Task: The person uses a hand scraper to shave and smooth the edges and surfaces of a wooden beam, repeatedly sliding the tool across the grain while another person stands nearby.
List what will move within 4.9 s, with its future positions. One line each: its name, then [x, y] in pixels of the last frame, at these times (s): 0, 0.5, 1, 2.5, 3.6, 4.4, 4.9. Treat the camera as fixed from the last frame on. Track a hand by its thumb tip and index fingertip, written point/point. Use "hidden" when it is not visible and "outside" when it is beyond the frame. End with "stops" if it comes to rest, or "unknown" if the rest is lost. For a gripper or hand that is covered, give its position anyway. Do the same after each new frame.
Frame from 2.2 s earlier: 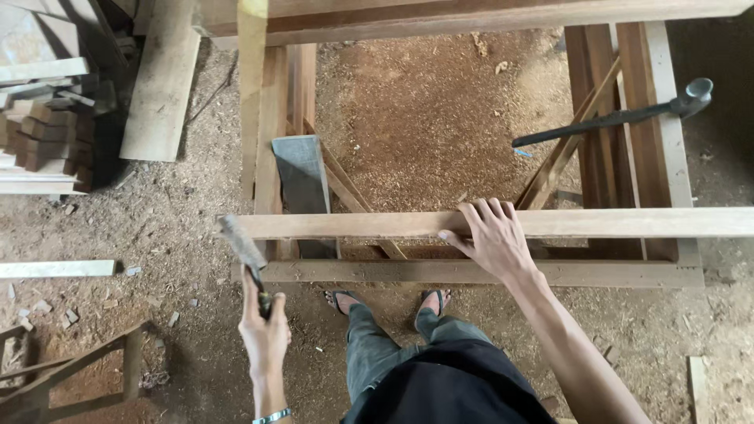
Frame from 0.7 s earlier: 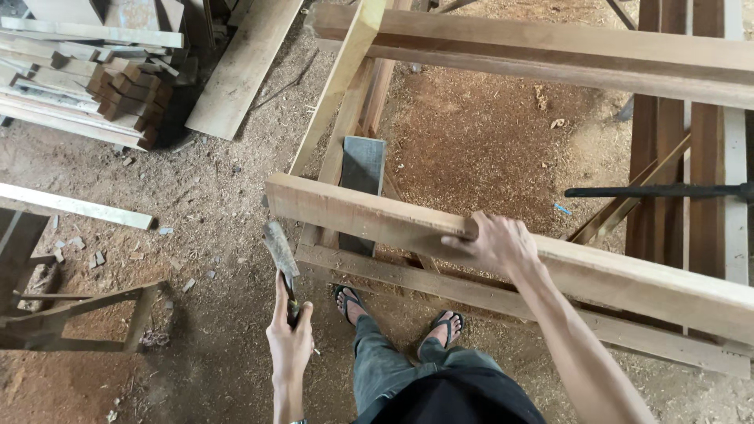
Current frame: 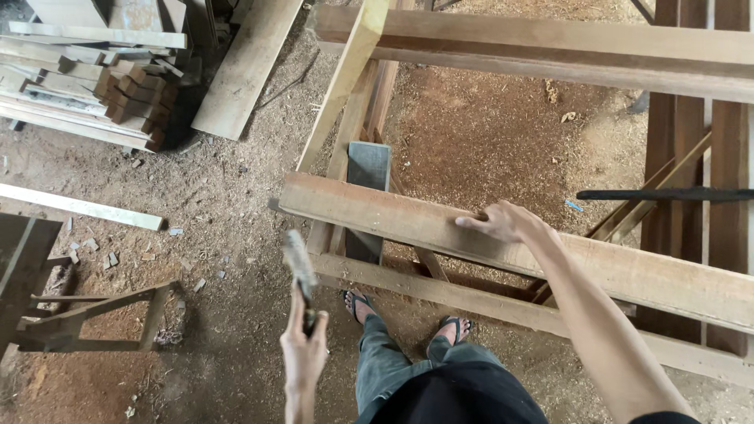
long reddish wooden beam: [571, 259] [525, 254] stops
hand scraper wrapped in gray sandpaper: [303, 276] [372, 244] [413, 233] [433, 237] [444, 232] [491, 255] [466, 248]
left hand: [324, 315]/[294, 281] [384, 293]/[383, 259] [412, 273]/[411, 220] [406, 236]/[417, 253] [422, 243]/[416, 253] [451, 299]/[459, 255] [451, 242]/[457, 238]
right hand: [463, 221]/[498, 233] [423, 219]/[429, 196] [417, 210]/[425, 195] [445, 235]/[447, 232] [463, 240]/[471, 254] [484, 251]/[499, 248] [460, 271]/[482, 242]

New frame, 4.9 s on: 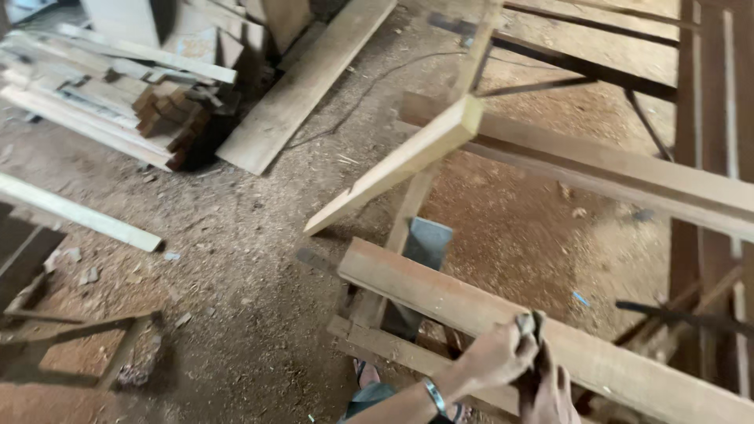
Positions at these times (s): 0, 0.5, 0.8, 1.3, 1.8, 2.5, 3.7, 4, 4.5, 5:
long reddish wooden beam: [571, 353] [571, 353] [571, 353] [581, 340] [584, 348] [549, 353] [581, 348] stops
hand scraper wrapped in gray sandpaper: [531, 339] [511, 320] [524, 337] [634, 375] [641, 389] [646, 395] [626, 377] [589, 366] [685, 406] [535, 345]
left hand: [531, 336]/[527, 329] [515, 312]/[508, 308] [507, 303]/[502, 278] [456, 317]/[449, 260] [455, 330]/[454, 265] [444, 339]/[450, 279] [438, 331]/[442, 274] stops
right hand: [514, 359]/[540, 332] [498, 354]/[524, 324] [529, 374]/[529, 340] [608, 397]/[642, 375] [596, 400]/[648, 382] [612, 375]/[660, 361] [598, 414]/[630, 378] [562, 401]/[588, 369] [663, 417]/[681, 403] [531, 401]/[538, 354]

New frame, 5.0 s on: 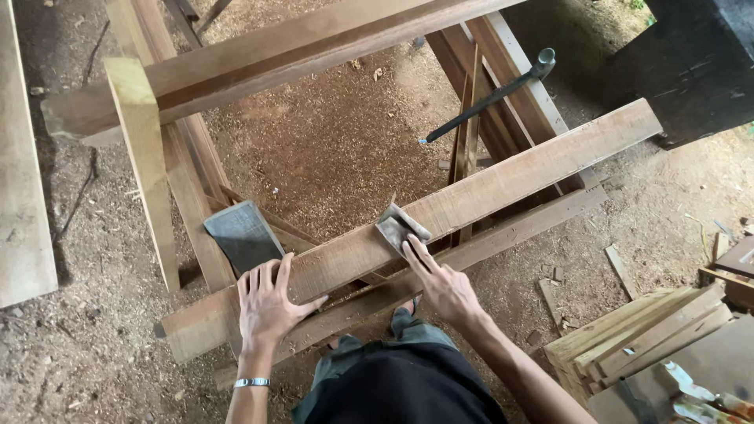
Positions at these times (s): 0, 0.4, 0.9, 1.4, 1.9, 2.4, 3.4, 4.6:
hand scraper wrapped in gray sandpaper: [406, 236] [403, 240] [380, 261] [382, 266] [385, 269] [379, 268] [396, 279] [399, 294]
left hand: [326, 302]/[288, 252] [328, 292]/[293, 250] [366, 255]/[361, 230] [367, 259]/[367, 239] [370, 264]/[367, 240] [368, 265]/[367, 239] [386, 292]/[368, 251] [375, 303]/[373, 279]
right hand: [434, 278]/[411, 242] [424, 287]/[407, 245] [404, 310]/[387, 274] [403, 311]/[389, 271] [403, 282]/[420, 249] [393, 276]/[394, 260] [416, 264]/[425, 263] [418, 284]/[414, 271]

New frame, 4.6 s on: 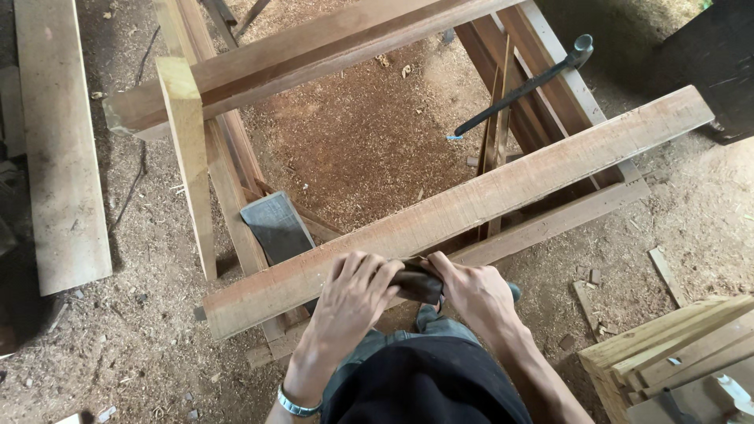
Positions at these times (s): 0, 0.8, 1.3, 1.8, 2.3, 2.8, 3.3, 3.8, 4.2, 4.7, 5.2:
hand scraper wrapped in gray sandpaper: [419, 281] [410, 276] [418, 277] [415, 287] [413, 284] [411, 276] [414, 284] [420, 269] [413, 287] [416, 281] [396, 304]
left hand: [396, 289]/[394, 265] [382, 286]/[399, 266] [393, 283]/[398, 257] [398, 292]/[395, 278] [397, 288]/[396, 275] [398, 287]/[397, 276] [402, 287]/[402, 272] [405, 280]/[397, 253] [410, 287]/[402, 277] [392, 266]/[388, 253] [383, 298]/[389, 302]
right hand: [440, 273]/[436, 260] [432, 273]/[440, 267] [438, 262]/[449, 260] [436, 267]/[437, 257] [422, 293]/[431, 268] [425, 291]/[427, 271] [426, 291]/[426, 274] [432, 276]/[432, 263] [424, 293]/[424, 271] [436, 288]/[436, 270] [431, 313]/[412, 295]

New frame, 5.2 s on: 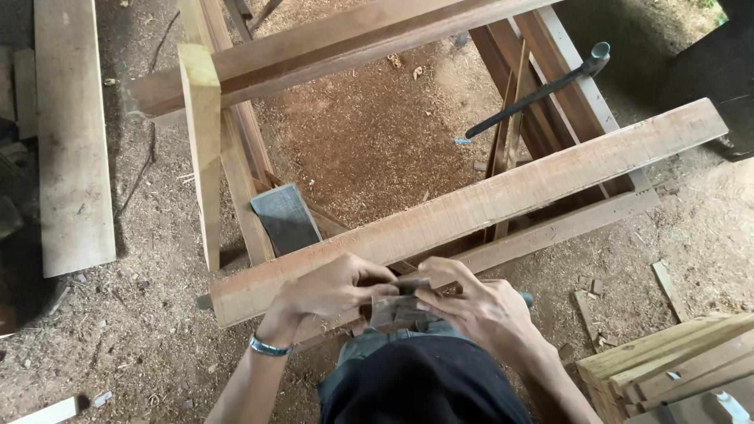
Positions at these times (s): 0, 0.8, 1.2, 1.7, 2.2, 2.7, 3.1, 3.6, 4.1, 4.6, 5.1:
hand scraper wrapped in gray sandpaper: [403, 302] [406, 298] [404, 292] [405, 292] [413, 293] [408, 291] [398, 282] [398, 283] [413, 272] [417, 240] [418, 230]
left hand: [390, 294]/[396, 299] [391, 281]/[400, 280] [398, 278]/[399, 285] [402, 295]/[403, 287] [393, 298]/[398, 304] [395, 293]/[414, 274] [396, 273]/[401, 267] [398, 269]/[401, 263] [404, 257]/[405, 244] [408, 216]/[403, 218] [412, 213]/[404, 188]
right hand: [438, 312]/[419, 293] [450, 309]/[418, 293] [447, 303]/[416, 282] [421, 299]/[425, 282] [420, 298]/[431, 269] [415, 296]/[424, 277] [422, 305]/[415, 263] [420, 310]/[410, 268] [429, 270]/[431, 272] [422, 269]/[437, 239] [430, 274]/[423, 234]

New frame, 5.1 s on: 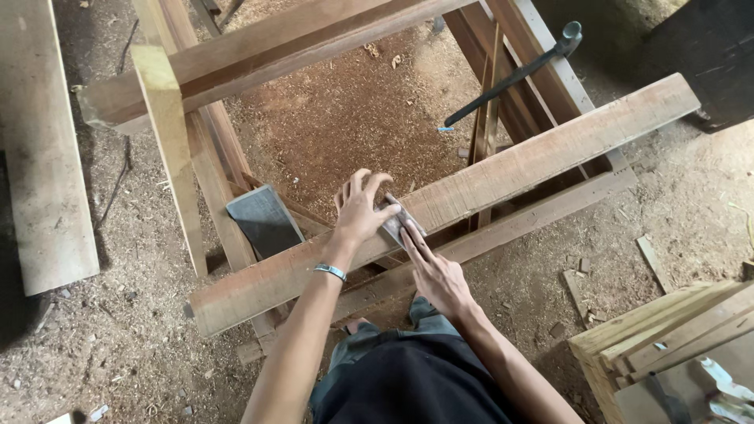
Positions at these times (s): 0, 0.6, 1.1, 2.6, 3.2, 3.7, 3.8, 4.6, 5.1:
long reddish wooden beam: [445, 200] [442, 202] [440, 202] [462, 200] [469, 195] [468, 195] [468, 196] [458, 203] [455, 201]
hand scraper wrapped in gray sandpaper: [404, 227] [500, 182] [531, 166] [489, 189] [566, 159] [560, 157] [578, 155] [492, 192] [485, 191]
left hand: [398, 211]/[388, 185] [358, 277]/[323, 227] [360, 273]/[325, 228] [365, 272]/[332, 226] stops
right hand: [420, 270]/[410, 231] [504, 194]/[501, 176] [518, 186]/[527, 160] [515, 191]/[509, 184] [579, 184]/[573, 182] [565, 182]/[563, 163] [567, 176]/[565, 181] [500, 239]/[494, 196] [498, 241]/[486, 204]

